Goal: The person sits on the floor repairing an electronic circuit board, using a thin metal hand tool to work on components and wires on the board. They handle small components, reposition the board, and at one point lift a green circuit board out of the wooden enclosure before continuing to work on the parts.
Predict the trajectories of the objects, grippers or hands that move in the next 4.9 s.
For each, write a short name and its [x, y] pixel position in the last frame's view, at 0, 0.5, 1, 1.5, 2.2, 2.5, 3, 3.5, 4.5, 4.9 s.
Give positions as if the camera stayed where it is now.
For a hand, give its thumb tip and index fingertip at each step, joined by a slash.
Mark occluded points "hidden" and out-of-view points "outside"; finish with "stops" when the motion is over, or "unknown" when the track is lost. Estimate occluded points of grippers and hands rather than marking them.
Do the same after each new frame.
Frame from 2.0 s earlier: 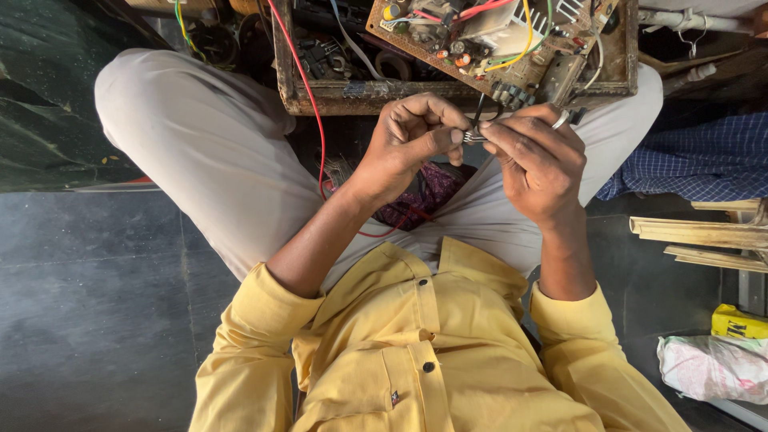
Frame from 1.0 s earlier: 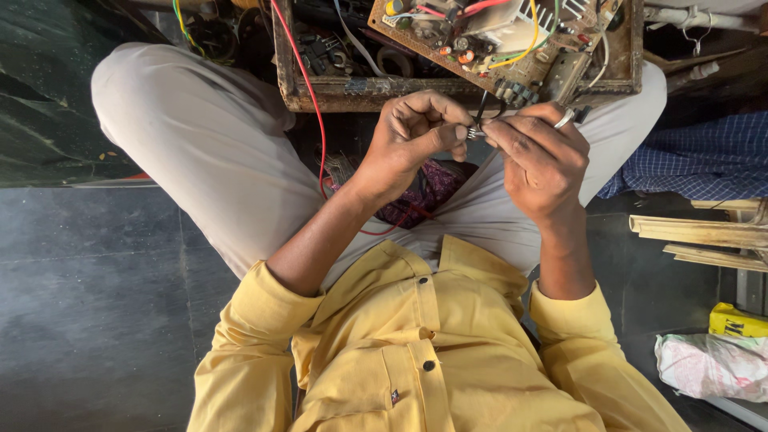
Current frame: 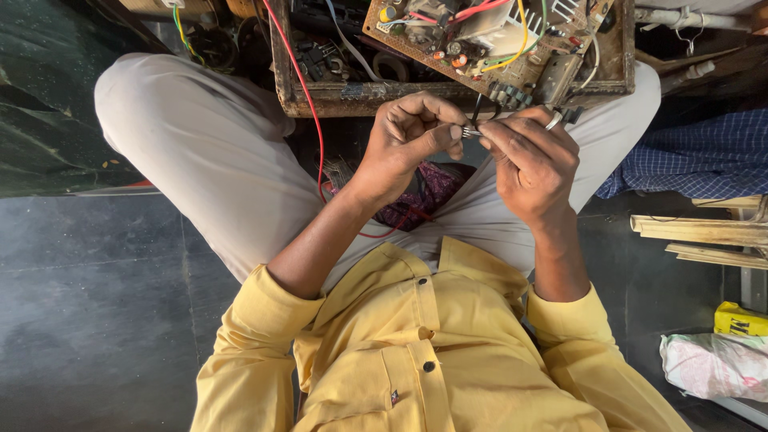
small multi-pin component with black wires: [467, 132] [460, 125] [451, 116] [456, 116] [456, 115] [457, 120] [460, 121] [462, 123] [464, 117] [469, 116]
thin metal hand tool: [479, 133] [480, 130] [468, 124] [470, 124] [469, 116] [469, 122] [471, 122] [471, 125] [476, 120] [489, 117]
left hand: [451, 132]/[456, 123] [438, 125]/[443, 118] [433, 116]/[438, 108] [435, 115]/[441, 108] [441, 121]/[441, 113] [444, 125]/[443, 116] [445, 123]/[444, 115] [447, 124]/[446, 116] [449, 119]/[446, 108] [452, 119]/[452, 108]
right hand: [483, 134]/[483, 120] [487, 142]/[489, 120] [473, 137]/[468, 118] [476, 135]/[471, 113] [475, 133]/[471, 114] [473, 136]/[470, 116] [475, 139]/[472, 119] [472, 139]/[469, 121] [479, 136]/[479, 120] [490, 132]/[495, 112]

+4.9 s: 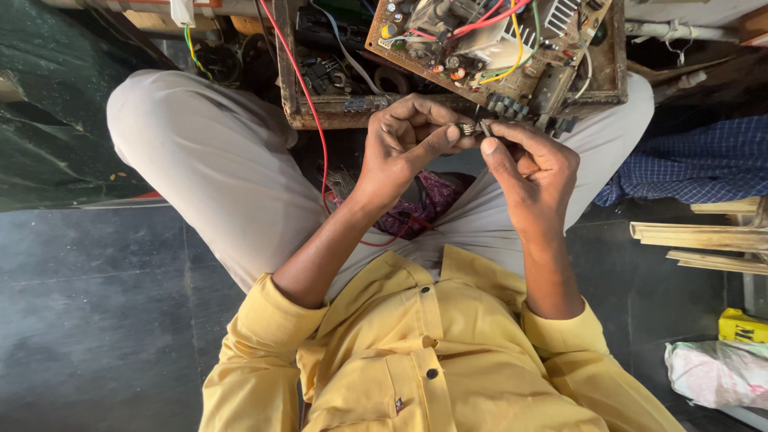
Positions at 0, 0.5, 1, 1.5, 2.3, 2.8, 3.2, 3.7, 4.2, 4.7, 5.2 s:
small multi-pin component with black wires: [467, 128] [475, 127] [483, 124] [488, 123] [489, 121] [491, 126] [491, 131] stops
thin metal hand tool: [486, 130] [496, 128] [504, 121] [507, 119] [508, 120] [507, 124] [502, 127] stops
left hand: [450, 131]/[450, 122] [457, 130]/[463, 117] [468, 127]/[475, 115] [474, 128]/[480, 116] [471, 122]/[478, 109] [473, 129]/[479, 117] stops
right hand: [487, 143]/[491, 124] [498, 142]/[500, 122] [505, 136]/[508, 113] [505, 136]/[510, 111] [509, 135]/[511, 113] [508, 128]/[513, 108] [499, 128]/[502, 113] [502, 130]/[503, 115] [502, 131]/[500, 119] stops

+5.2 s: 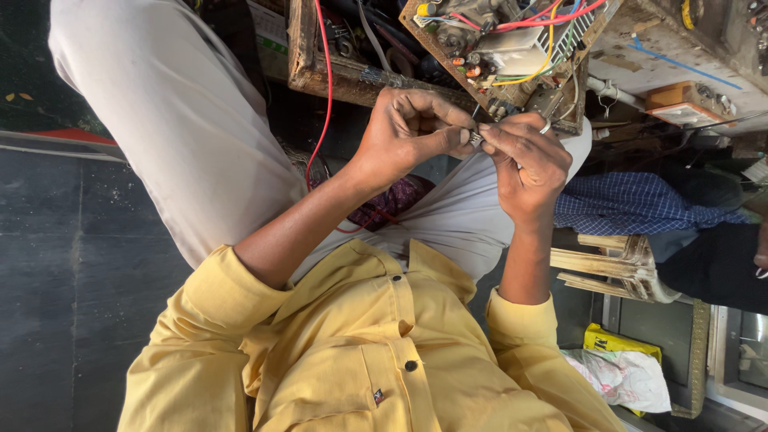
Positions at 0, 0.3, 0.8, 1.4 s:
thin metal hand tool: [484, 138] [485, 139] [484, 138] [498, 179]
right hand: [482, 139]/[483, 125] [482, 139]/[486, 127] [482, 139]/[485, 126] [503, 140]/[494, 140]

